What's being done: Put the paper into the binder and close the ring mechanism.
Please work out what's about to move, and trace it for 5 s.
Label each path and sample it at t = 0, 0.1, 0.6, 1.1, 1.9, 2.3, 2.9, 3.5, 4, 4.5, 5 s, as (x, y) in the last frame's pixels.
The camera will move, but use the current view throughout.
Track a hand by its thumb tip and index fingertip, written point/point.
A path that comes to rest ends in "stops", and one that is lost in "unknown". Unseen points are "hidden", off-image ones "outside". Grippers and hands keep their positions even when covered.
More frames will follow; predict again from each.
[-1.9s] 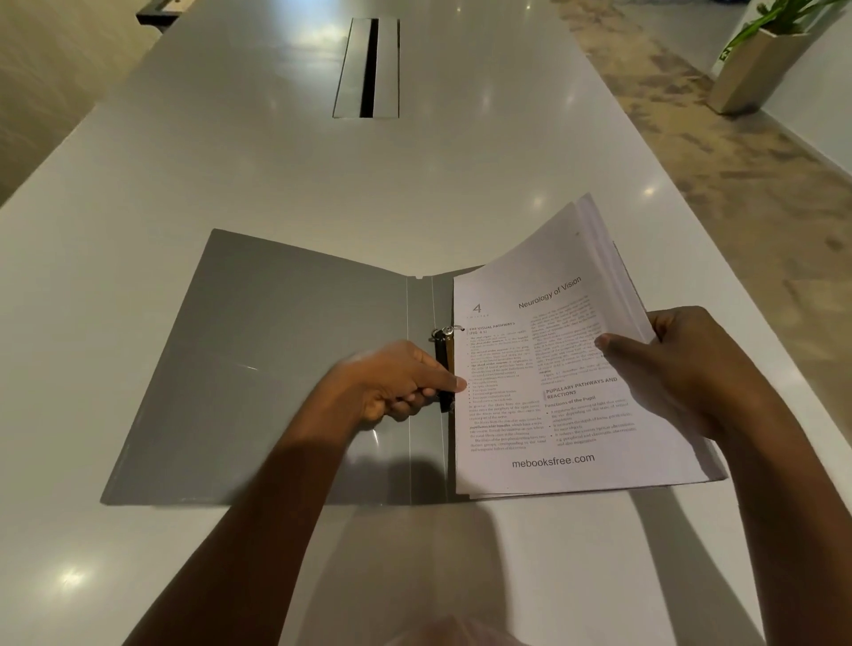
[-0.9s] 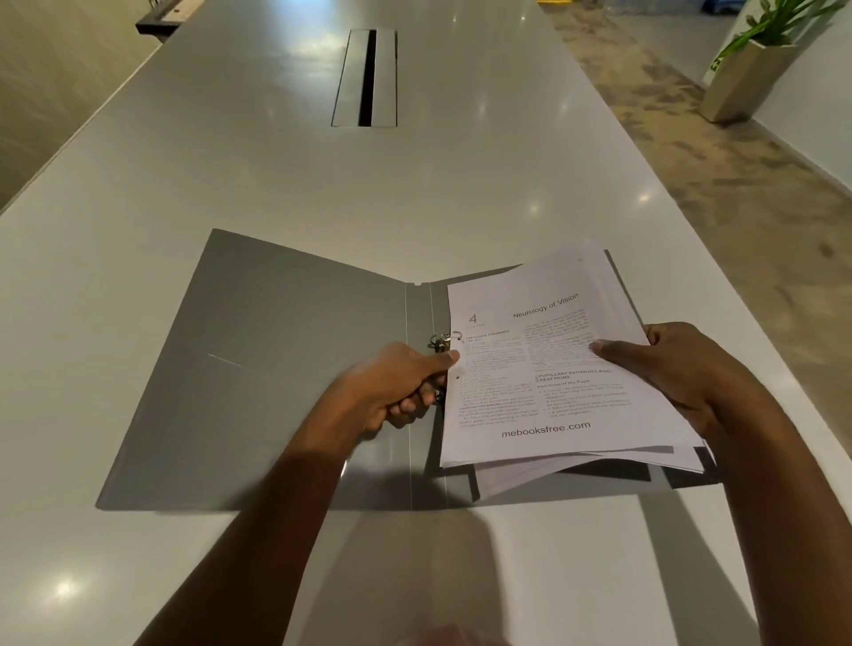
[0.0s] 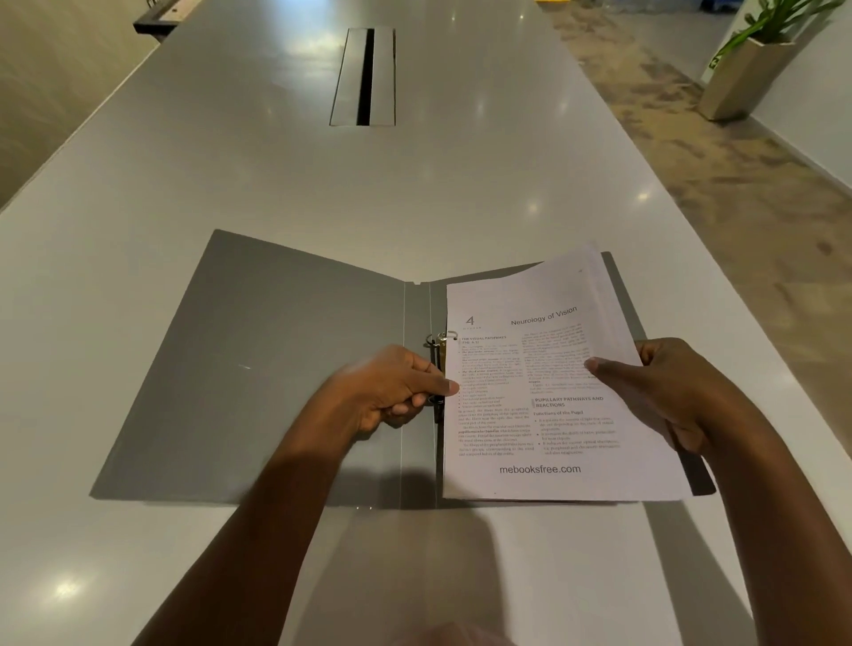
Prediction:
stack of printed paper: (546, 384) (546, 383) (542, 384) (542, 388) (542, 416) (543, 416) (536, 416) (527, 423) (522, 421) stops
left hand: (449, 392)/(447, 404) (448, 393)/(446, 405) (440, 387)/(434, 400) (440, 395)/(445, 406) (433, 416)/(433, 421) (440, 418)/(435, 420) (439, 417)/(455, 402) (438, 383)/(445, 373) (415, 347)/(420, 342) (431, 347)/(438, 341) (431, 347)/(435, 348)
right hand: (593, 365)/(588, 368) (593, 364)/(587, 367) (588, 362)/(585, 365) (589, 367)/(584, 368) (584, 400)/(578, 393) (587, 407)/(578, 400) (579, 400)/(576, 393) (574, 414)/(578, 397) (603, 402)/(618, 387) (464, 348)/(466, 335) (463, 349)/(452, 354)

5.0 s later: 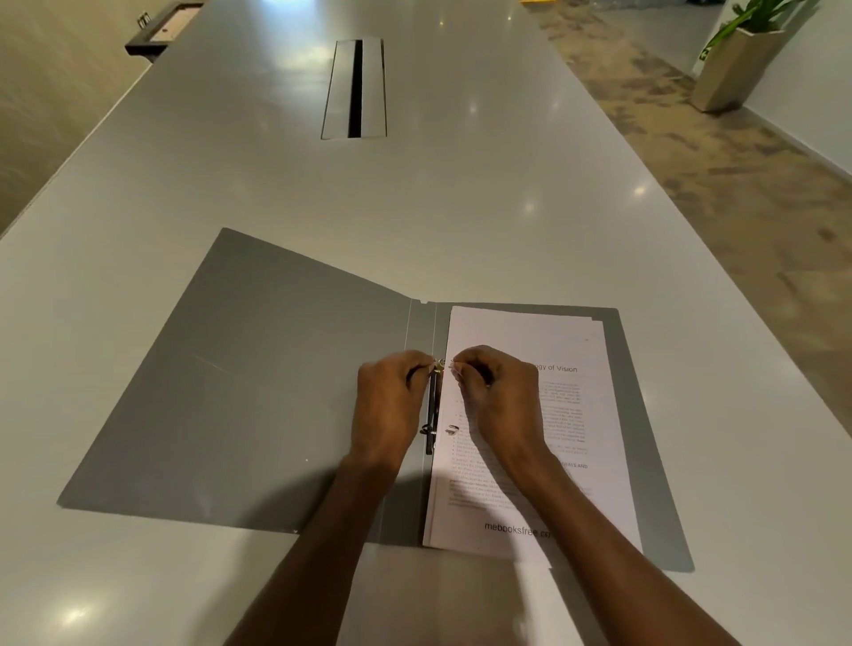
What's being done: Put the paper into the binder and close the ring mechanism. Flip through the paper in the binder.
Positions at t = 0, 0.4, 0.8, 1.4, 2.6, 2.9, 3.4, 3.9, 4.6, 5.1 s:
gray ring binder: (395, 412) (394, 408) (393, 403) (395, 407) (420, 433) (414, 433) (405, 439) stops
stack of printed paper: (530, 429) (530, 429) (530, 429) (530, 429) (543, 409) (538, 406) (533, 409) (490, 415) (479, 415) (471, 419)
left hand: (430, 362)/(434, 362) (429, 360)/(436, 379) (436, 363)/(437, 375) (445, 358)/(446, 372) (436, 357)/(453, 369) (472, 373)/(461, 347) (416, 338)/(417, 324) (326, 330)/(377, 320) (363, 375)/(367, 341) (343, 384)/(355, 349)
right hand: (463, 362)/(452, 368) (458, 360)/(453, 368) (459, 358)/(460, 380) (454, 359)/(449, 375) (533, 433)/(568, 386) (553, 494)/(624, 459) (547, 487)/(617, 444) (458, 518)/(445, 458) (565, 495)/(632, 461) (552, 491)/(630, 458)

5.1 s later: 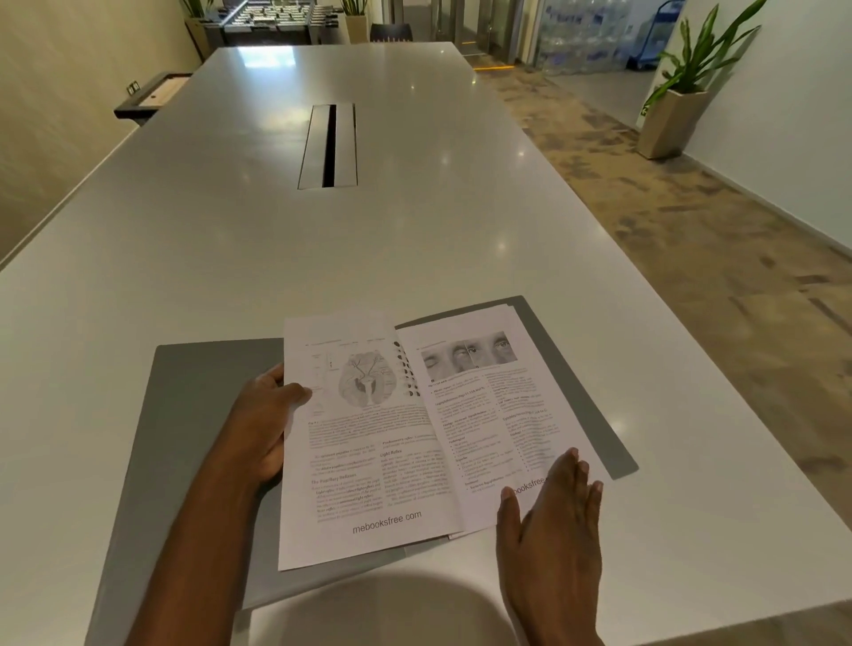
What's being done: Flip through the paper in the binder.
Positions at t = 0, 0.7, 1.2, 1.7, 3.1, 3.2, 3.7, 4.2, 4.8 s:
left hand: (314, 400)/(325, 368) (315, 399)/(322, 370) (314, 402)/(324, 371) (314, 403)/(324, 372) (320, 394)/(326, 367) (320, 396)/(327, 368) (318, 400)/(324, 373) (317, 397)/(326, 370) (296, 351)/(322, 358)
right hand: (509, 489)/(575, 454) (537, 473)/(589, 440) (531, 486)/(593, 466) (556, 466)/(596, 445) (503, 479)/(551, 436) (511, 487)/(576, 457) (506, 495)/(592, 471) (494, 485)/(574, 440) (396, 547)/(353, 470)

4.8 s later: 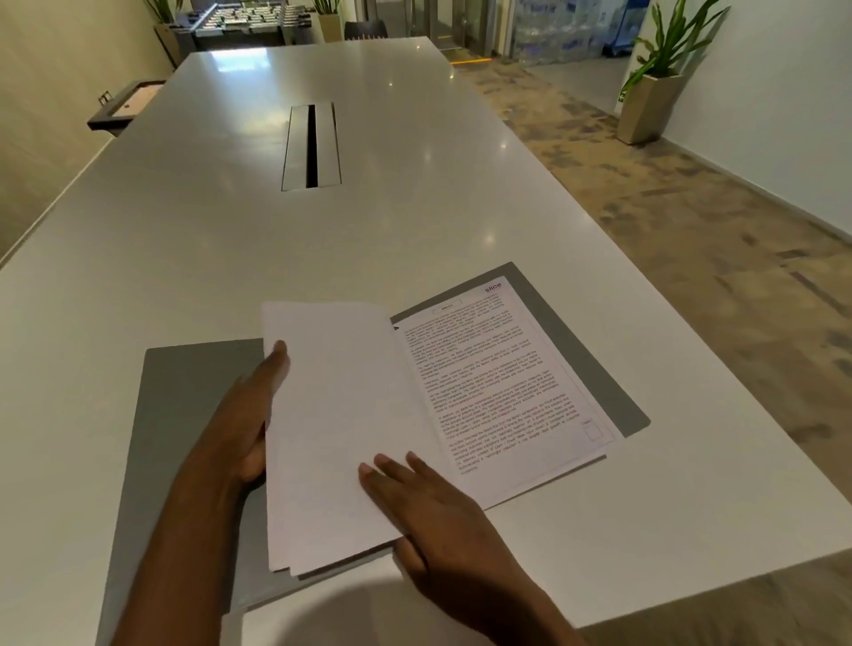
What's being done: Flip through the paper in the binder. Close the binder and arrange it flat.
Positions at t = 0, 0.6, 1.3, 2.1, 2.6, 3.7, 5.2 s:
gray ring binder: (370, 434) (370, 434) (370, 434) (370, 434) (370, 434) (370, 434) (381, 413)
stack of printed paper: (423, 420) (427, 422) (424, 425) (349, 433) (364, 405) (492, 391) (487, 389)
left hand: (291, 348)/(317, 354) (307, 379)/(313, 365) (306, 380)/(310, 364) (303, 369)/(309, 357) (313, 294)/(338, 309) (370, 377)/(377, 357) (427, 431)/(397, 331)
right hand: (401, 532)/(355, 461) (518, 454)/(578, 417) (513, 462)/(565, 414) (359, 568)/(342, 493) (432, 345)/(421, 334) (520, 347)/(515, 333) (433, 380)/(412, 363)

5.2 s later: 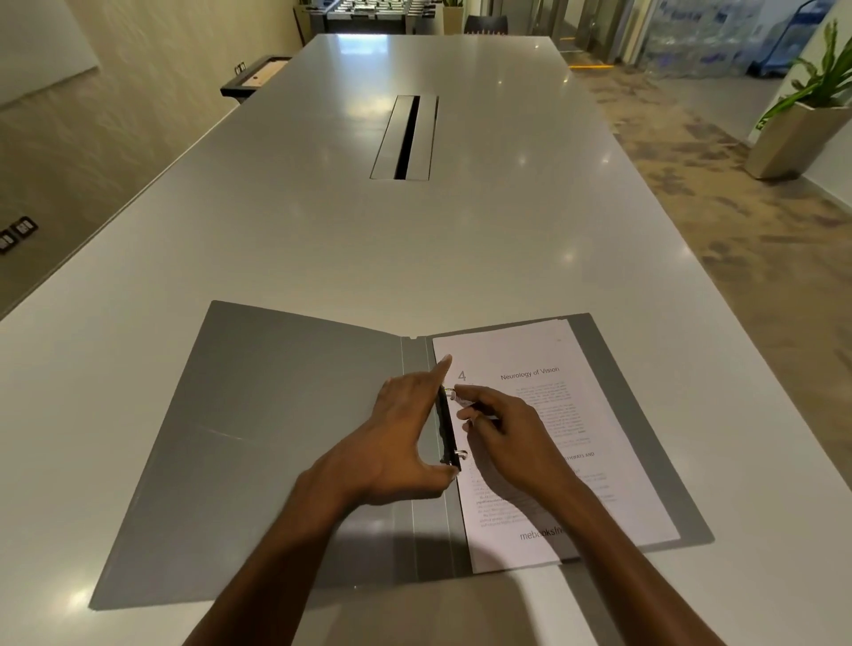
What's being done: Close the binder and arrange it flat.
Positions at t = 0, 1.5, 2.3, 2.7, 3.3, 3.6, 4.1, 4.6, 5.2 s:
gray ring binder: (413, 449) (420, 444) (407, 444) (410, 444) (481, 464) (504, 422) (496, 428) (470, 432) (429, 371)
left hand: (459, 467)/(450, 352) (463, 426)/(439, 345) (203, 344)/(222, 318) (254, 300)/(291, 303) (425, 282)/(430, 252) (480, 351)/(463, 304) (486, 408)/(479, 355) (463, 546)/(446, 444) (431, 419)/(419, 357)
right hand: (477, 411)/(459, 387) (475, 436)/(466, 415) (439, 441)/(448, 394) (532, 420)/(550, 384) (614, 456)/(614, 458) (638, 409)/(613, 383) (496, 443)/(494, 405) (455, 477)/(480, 420) (422, 437)/(443, 385)

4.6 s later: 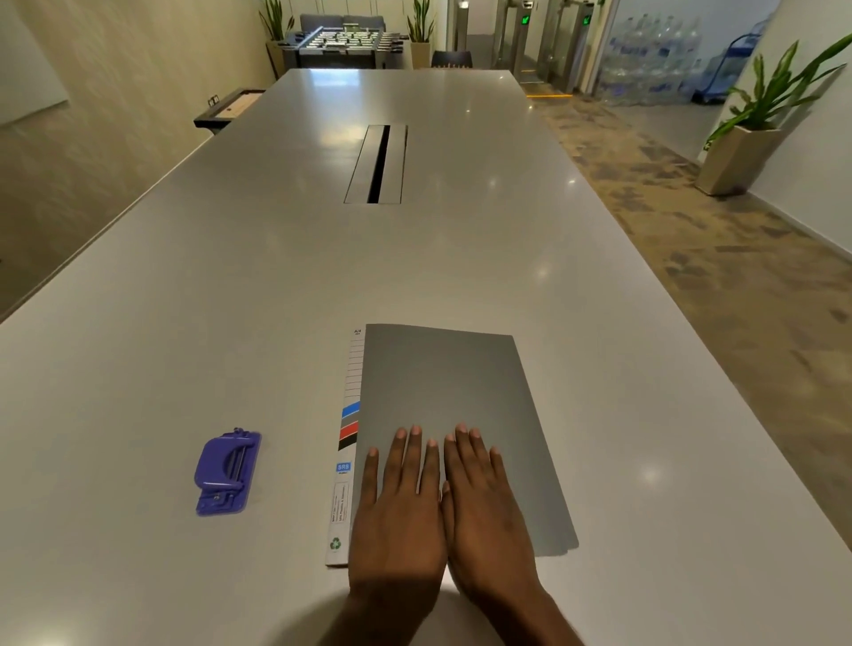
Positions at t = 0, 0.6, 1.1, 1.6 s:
gray ring binder: (445, 436) (409, 382) (405, 337) (403, 332)
left hand: (446, 552)/(425, 452) (409, 428)/(395, 369) (399, 382)/(393, 333) (397, 349)/(387, 315)
right hand: (434, 483)/(456, 426) (402, 448)/(420, 396) (398, 391)/(413, 335) (414, 344)/(439, 317)

